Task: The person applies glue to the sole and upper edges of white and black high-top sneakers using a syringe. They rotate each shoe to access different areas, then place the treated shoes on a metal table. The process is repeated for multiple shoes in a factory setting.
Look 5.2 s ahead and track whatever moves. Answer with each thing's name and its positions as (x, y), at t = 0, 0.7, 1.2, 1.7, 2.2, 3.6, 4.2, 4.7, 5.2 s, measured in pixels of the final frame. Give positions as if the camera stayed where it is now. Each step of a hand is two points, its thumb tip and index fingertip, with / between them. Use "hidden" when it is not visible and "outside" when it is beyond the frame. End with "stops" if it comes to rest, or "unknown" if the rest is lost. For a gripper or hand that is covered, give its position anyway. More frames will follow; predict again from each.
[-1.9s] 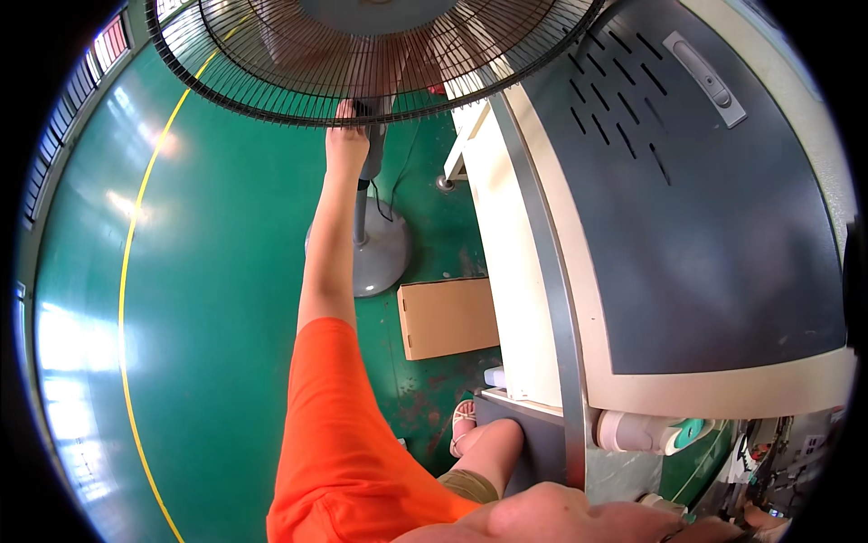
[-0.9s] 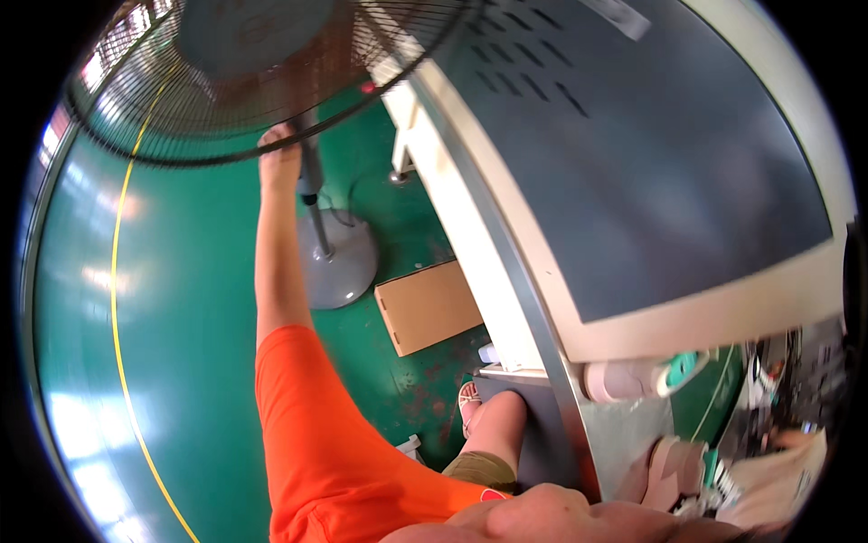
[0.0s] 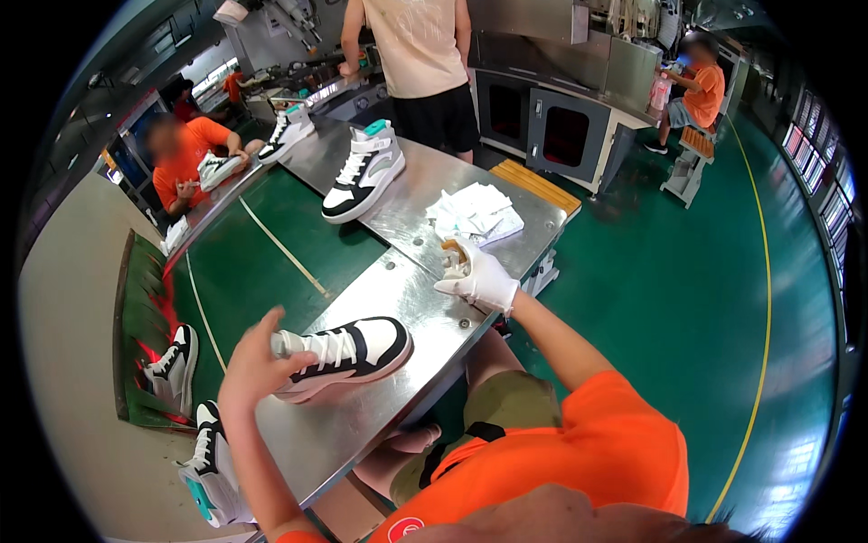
white and black high-top sneaker: (336, 357) (325, 406) (298, 419) (290, 422) (309, 414) (337, 405) (346, 402) (344, 395) (341, 392)
glue syringe with teal tip: (453, 255) (395, 293) (310, 362) (319, 365) (299, 369) (329, 335) (368, 311) (405, 304) (421, 304)
left hand: (303, 359)/(279, 315) (343, 447)/(335, 439) (340, 443)/(336, 435) (342, 444)/(335, 433) (341, 450)/(339, 437) (341, 445)/(336, 437) (325, 442)/(319, 432) (331, 428)/(300, 412) (308, 423)/(277, 377)
right hand: (441, 290)/(446, 248) (435, 261)/(403, 277) (337, 296)/(315, 353) (327, 334)/(330, 354) (287, 318)/(316, 357) (323, 263)/(352, 324) (405, 249)/(389, 310) (461, 258)/(426, 304) (478, 277)/(440, 307)

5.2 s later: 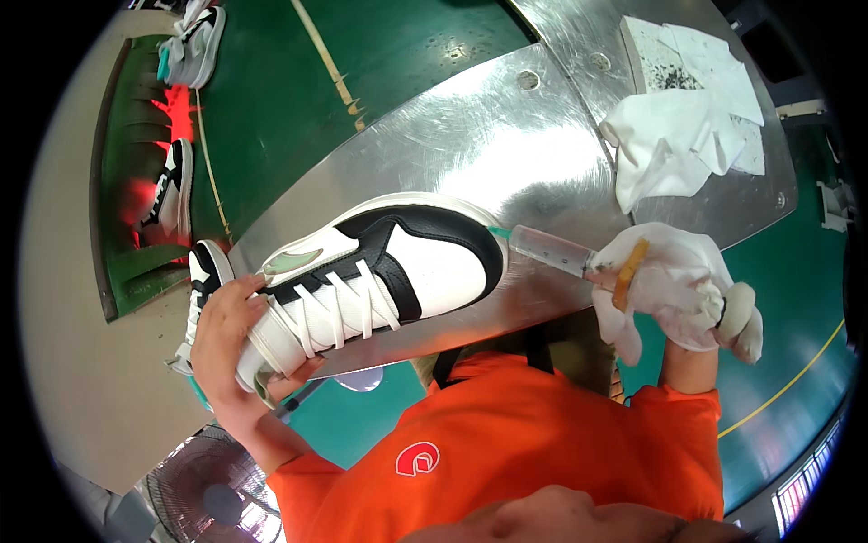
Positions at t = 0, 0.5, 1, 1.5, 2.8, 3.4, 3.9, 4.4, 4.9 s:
white and black high-top sneaker: (373, 282) (382, 262) (394, 270) (397, 284) (317, 288) (323, 281) (328, 276) (326, 278) (334, 280)
glue syringe with teal tip: (576, 259) (583, 236) (550, 229) (524, 268) (287, 269) (368, 247) (377, 244) (375, 247) (391, 281)
left hand: (310, 349)/(260, 293) (332, 353)/(269, 283) (388, 390)/(304, 311) (398, 184)/(376, 147) (181, 235)/(208, 196) (198, 224)/(225, 203) (204, 221)/(231, 200) (204, 224)/(229, 203) (201, 225)/(225, 205)
right hand: (708, 357)/(604, 275) (685, 374)/(620, 283) (615, 401)/(591, 305) (538, 445)/(532, 348) (414, 370)/(368, 234) (456, 331)/(410, 223) (469, 339)/(422, 227) (481, 345)/(419, 218) (524, 383)/(418, 208)

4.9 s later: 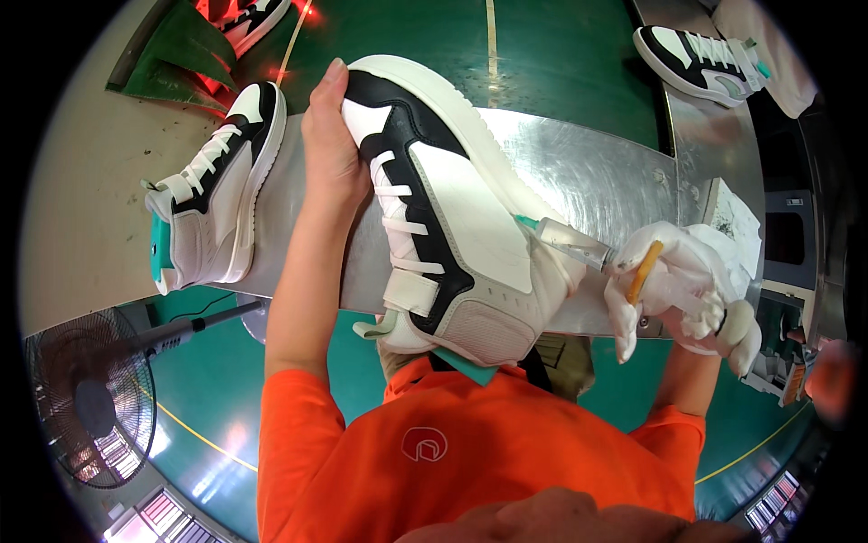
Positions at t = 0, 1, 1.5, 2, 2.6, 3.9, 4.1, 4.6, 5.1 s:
white and black high-top sneaker: (448, 217) (456, 221) (456, 223) (397, 207) (399, 208) (458, 267) (469, 278) (461, 205) outside
glue syringe with teal tip: (590, 250) (618, 289) (634, 302) (630, 282) (629, 272) (602, 316) (598, 322) (658, 283) (670, 272)
left hand: (332, 62)/(364, 68) (345, 64)/(376, 72) (350, 59)/(382, 64) (332, 81)/(333, 88) (296, 224)/(293, 203) unknown
right hand: (704, 337)/(648, 217) (719, 356)/(669, 239) (704, 368)/(661, 266) (681, 380)/(633, 290) (673, 376)/(612, 288) (626, 394)/(590, 316) (631, 407)/(604, 317) (620, 304)/(676, 254) (601, 288)/(668, 263)

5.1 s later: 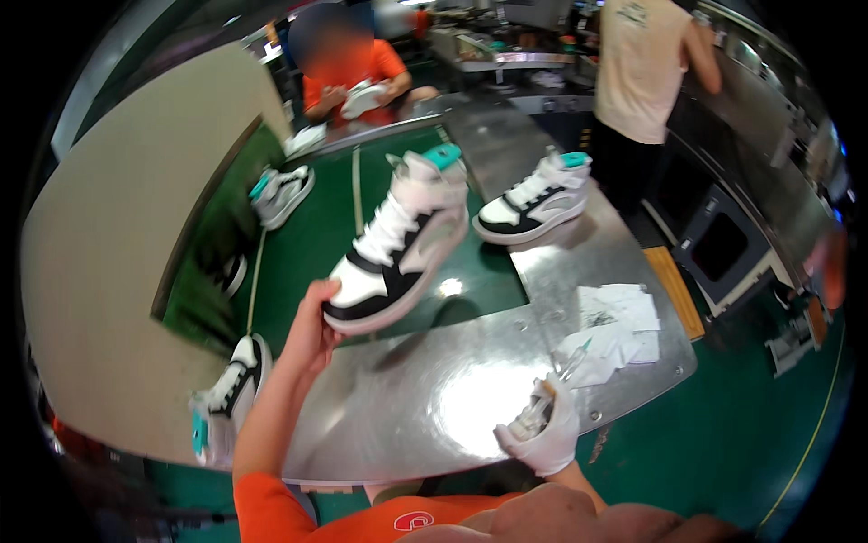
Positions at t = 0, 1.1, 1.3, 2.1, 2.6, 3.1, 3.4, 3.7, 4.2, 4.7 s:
white and black high-top sneaker: (400, 244) (549, 157) stops
white and black high-top sneaker: (534, 201) (524, 270) (425, 346) (385, 372) (385, 372) (390, 391) (408, 405) (417, 448) (404, 449) (389, 450)
glue syringe with teal tip: (553, 387) (574, 370) (569, 373) (620, 358) (640, 376) (598, 370) (611, 368) (585, 367) (479, 408) (426, 421)
crumpled white wiping cloth: (604, 349) (604, 349) (604, 349) (609, 314) (611, 321) (618, 318) stops
left hand: (336, 276)/(351, 292) (525, 293)/(494, 262) (444, 373)/(403, 336) (607, 309)/(603, 299) (577, 329)/(609, 304) (357, 337)/(387, 333) (351, 380)/(375, 360) (377, 466)/(380, 437) (395, 489)/(404, 477) (396, 482)/(406, 474)
right hand: (502, 426)/(547, 382) (510, 409)/(560, 365) (515, 425)/(563, 371) (601, 404)/(615, 349) (621, 433)/(635, 368) (570, 412)/(584, 361) (586, 413)/(606, 351) (581, 413)/(582, 359) (592, 433)/(499, 402) (490, 440)/(447, 419)

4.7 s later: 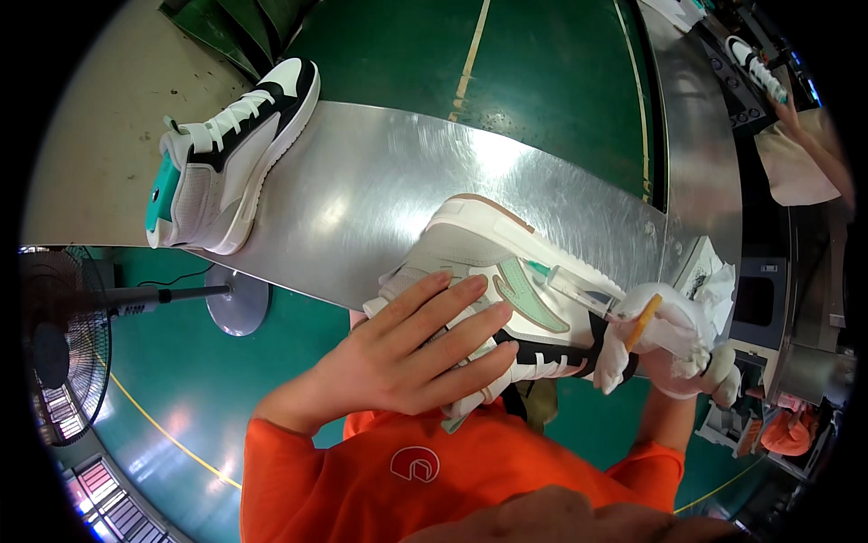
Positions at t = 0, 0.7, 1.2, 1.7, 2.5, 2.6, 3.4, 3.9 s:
white and black high-top sneaker: (495, 301) (508, 297) (511, 304) (520, 310) (547, 314) (551, 312) (548, 282) (558, 292)
glue syringe with teal tip: (597, 296) (615, 304) (636, 316) (648, 324) (678, 357) (682, 362) (667, 360) (660, 355)
left hand: (469, 348)/(499, 346) (468, 349)/(496, 348) (466, 347)/(490, 345) (464, 346)/(491, 343) (469, 348)/(491, 324) (469, 342)/(496, 311) (487, 285)/(541, 189) (529, 363)/(530, 251)
right hand: (718, 390)/(599, 300) (741, 397)/(626, 313) (762, 396)/(641, 317) (778, 402)/(656, 325) (752, 422)/(678, 357) (745, 425)/(679, 363) (695, 431)/(663, 367) (674, 444)/(659, 370)

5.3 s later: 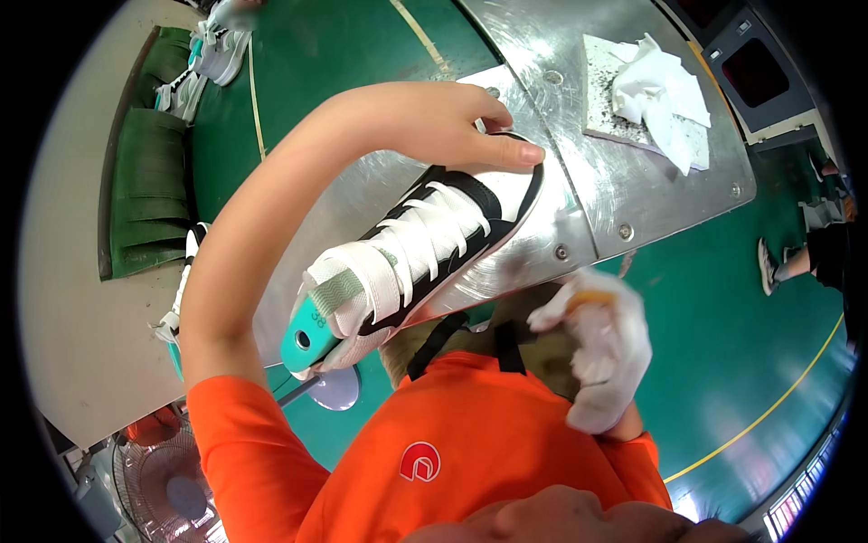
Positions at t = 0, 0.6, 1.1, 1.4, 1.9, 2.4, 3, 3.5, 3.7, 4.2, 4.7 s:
white and black high-top sneaker: (414, 251) (384, 264) (339, 336) (331, 354) (308, 375) (319, 372) (285, 379) (274, 363) (275, 373) (315, 258) (384, 222)
glue syringe with teal tip: (610, 292) (622, 56) (571, 53) outside hidden hidden hidden outside outside (643, 138) (612, 180)
left hand: (532, 165)/(493, 125) (486, 180)/(471, 83) (364, 262)/(310, 101) (305, 285)/(254, 169) (281, 314)/(235, 235) (302, 319)/(216, 181) (242, 335)/(192, 223) (189, 302)/(179, 251) (190, 322)/(170, 269) (163, 239)/(179, 176) (258, 176)/(289, 139)
right hand: (542, 401)/(579, 262) (641, 251)/(608, 54) (505, 324)/(578, 41) (358, 113)/outside unknown

